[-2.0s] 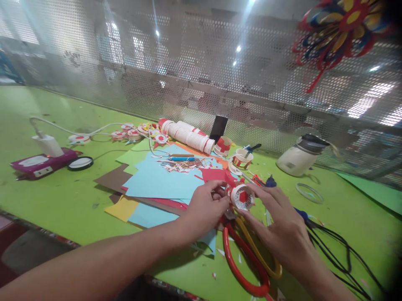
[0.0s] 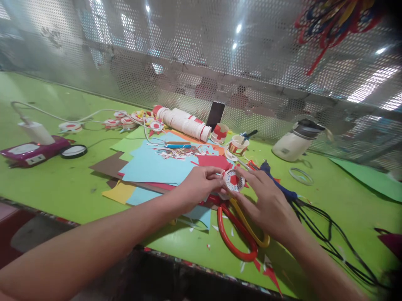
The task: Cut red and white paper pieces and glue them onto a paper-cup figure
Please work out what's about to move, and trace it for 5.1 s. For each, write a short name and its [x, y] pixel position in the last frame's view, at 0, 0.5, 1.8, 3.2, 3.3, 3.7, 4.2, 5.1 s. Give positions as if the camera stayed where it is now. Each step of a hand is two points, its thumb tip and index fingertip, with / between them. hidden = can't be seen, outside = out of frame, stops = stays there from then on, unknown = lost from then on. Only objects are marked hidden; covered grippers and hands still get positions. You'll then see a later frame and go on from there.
left hand: [232, 182]/[232, 179] [231, 183]/[234, 182] [230, 180]/[228, 181] [231, 182]/[233, 177] [231, 182]/[231, 176] [229, 181]/[234, 175] [236, 181]/[240, 171] [241, 183]/[233, 179]
right hand: [235, 192]/[236, 170] [240, 182]/[234, 173] [236, 179]/[231, 176] [239, 178]/[238, 167] [238, 177]/[237, 168] [241, 177]/[231, 173] [243, 181]/[236, 176] [243, 184]/[236, 177]

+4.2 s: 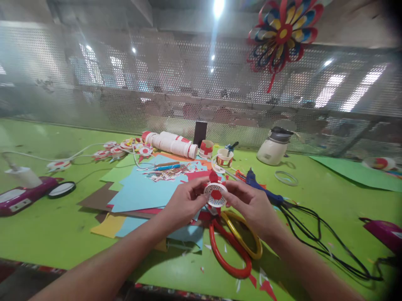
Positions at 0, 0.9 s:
left hand: [217, 195]/[220, 185] [221, 196]/[216, 193]

